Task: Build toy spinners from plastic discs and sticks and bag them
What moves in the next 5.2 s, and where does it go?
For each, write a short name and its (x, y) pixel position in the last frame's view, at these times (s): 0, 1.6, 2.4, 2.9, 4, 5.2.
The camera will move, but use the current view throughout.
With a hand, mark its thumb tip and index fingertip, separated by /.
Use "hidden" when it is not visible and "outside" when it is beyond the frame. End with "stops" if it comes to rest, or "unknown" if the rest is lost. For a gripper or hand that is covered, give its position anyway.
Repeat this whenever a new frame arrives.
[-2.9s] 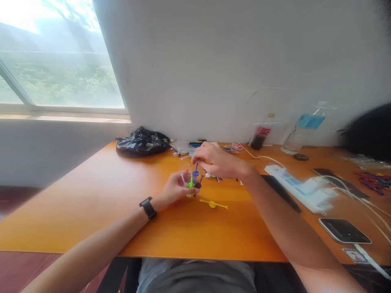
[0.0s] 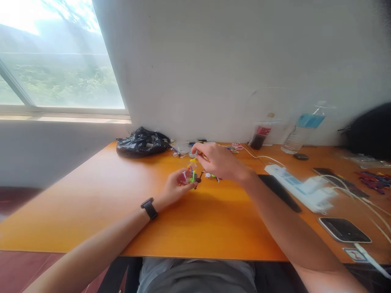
clear plastic bag of colorful spinners: (191, 177) (190, 174) (200, 178) (203, 188) (207, 187) (208, 177)
left hand: (199, 183)/(196, 178) (198, 181)/(195, 174) (198, 184)/(194, 172) (193, 173)/(192, 173) (193, 174)/(196, 172) (203, 187)/(201, 180)
right hand: (200, 156)/(194, 157) (196, 157)/(196, 162) (208, 179)/(215, 156) (207, 178)/(207, 178) (212, 171)/(210, 172) (214, 169)/(210, 172)

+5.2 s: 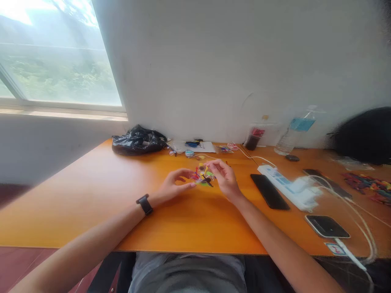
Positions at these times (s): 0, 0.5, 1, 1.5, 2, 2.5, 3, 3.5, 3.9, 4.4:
clear plastic bag of colorful spinners: (202, 175) (202, 188) (197, 188) (194, 192) (194, 193) (196, 199) (193, 200) (195, 198) (193, 199) (195, 206)
left hand: (197, 185)/(196, 178) (198, 186)/(197, 177) (190, 174)/(195, 182) (187, 171)/(187, 162) (186, 171)/(188, 172) (191, 175)/(189, 172) (193, 176)/(191, 180) (191, 177)/(191, 175) (192, 179)/(190, 178) (197, 183)/(193, 185)
right hand: (209, 168)/(205, 170) (208, 170)/(204, 172) (207, 171)/(206, 175) (205, 172)/(204, 165) (208, 171)/(205, 172) (200, 176)/(201, 172) (203, 175)/(201, 176) (203, 176)/(200, 173) (203, 177)/(200, 173) (197, 182)/(197, 185)

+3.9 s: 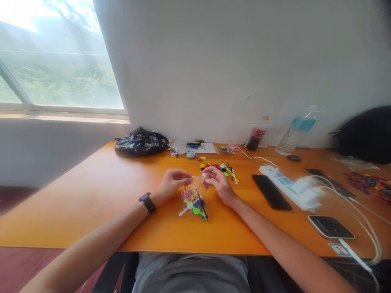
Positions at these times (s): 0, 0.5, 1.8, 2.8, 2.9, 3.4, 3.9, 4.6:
clear plastic bag of colorful spinners: (194, 200) (197, 207) (198, 198) (197, 196) (197, 198) (198, 203) (196, 207) (218, 157)
left hand: (193, 180)/(191, 179) (198, 184)/(194, 186) (194, 181)/(193, 182) (192, 179)/(191, 184) (194, 181)/(192, 180) (196, 186)/(191, 188) (197, 188)/(191, 192) (196, 184)/(194, 190)
right hand: (205, 178)/(202, 174) (198, 183)/(198, 186) (202, 182)/(198, 179) (206, 180)/(202, 184) (203, 180)/(203, 184) (199, 185)/(202, 191) (200, 190)/(201, 195) (223, 147)/(223, 150)

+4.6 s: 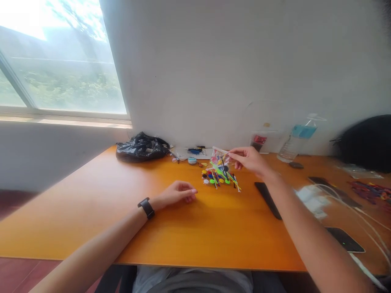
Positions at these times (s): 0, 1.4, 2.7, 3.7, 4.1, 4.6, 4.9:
clear plastic bag of colorful spinners: (220, 164) (223, 154) stops
left hand: (199, 191)/(196, 197) (201, 195)/(196, 201) (203, 208)/(203, 207) (205, 214)/(204, 209) stops
right hand: (225, 154)/(226, 156) (210, 187)/(206, 180) (216, 189)/(221, 190) (218, 181)/(217, 179) (217, 181)/(219, 185) stops

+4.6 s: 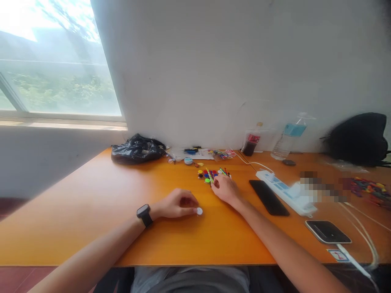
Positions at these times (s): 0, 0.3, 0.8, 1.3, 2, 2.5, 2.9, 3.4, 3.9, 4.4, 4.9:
white plastic disc: (200, 211) (200, 211) (200, 211) (200, 211) (200, 211) (197, 204) stops
white plastic stick: hidden hidden hidden hidden (213, 171) (200, 183) (194, 191) (195, 198) stops
left hand: (199, 213)/(199, 208) (199, 213)/(199, 207) (200, 213)/(200, 208) (200, 213)/(199, 208) (199, 213)/(198, 204) (198, 208)/(198, 206) (195, 197)/(192, 188) (195, 199)/(196, 200) (197, 202)/(195, 202) (198, 204)/(194, 203) (198, 202)/(193, 205)
right hand: (213, 183)/(216, 187) (214, 182)/(216, 186) (214, 183)/(215, 185) (215, 181)/(215, 184) (220, 176)/(219, 178) (209, 178)/(211, 181) (201, 190)/(200, 189) (198, 198)/(200, 198) (198, 199)/(200, 201) stops

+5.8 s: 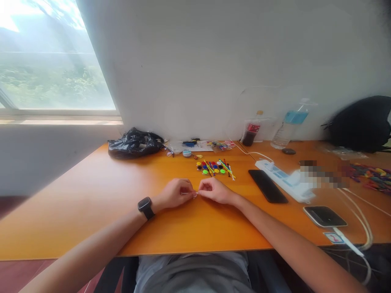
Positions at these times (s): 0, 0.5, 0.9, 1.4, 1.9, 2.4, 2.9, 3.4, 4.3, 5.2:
left hand: (196, 194)/(194, 198) (198, 191)/(194, 194) (186, 172)/(187, 180) (192, 182)/(191, 184) (196, 189)/(194, 189) (186, 173)/(189, 177) (197, 192)/(194, 194) (195, 189)/(194, 180) (185, 172)/(189, 177) (183, 171)/(189, 177)
right hand: (197, 194)/(201, 194) (198, 184)/(202, 190) (205, 172)/(213, 189) (201, 182)/(202, 185) (205, 174)/(202, 178) (210, 167)/(222, 184) (202, 175)/(205, 184) (214, 173)/(206, 180) (210, 181)/(208, 176) (217, 177)/(214, 170)

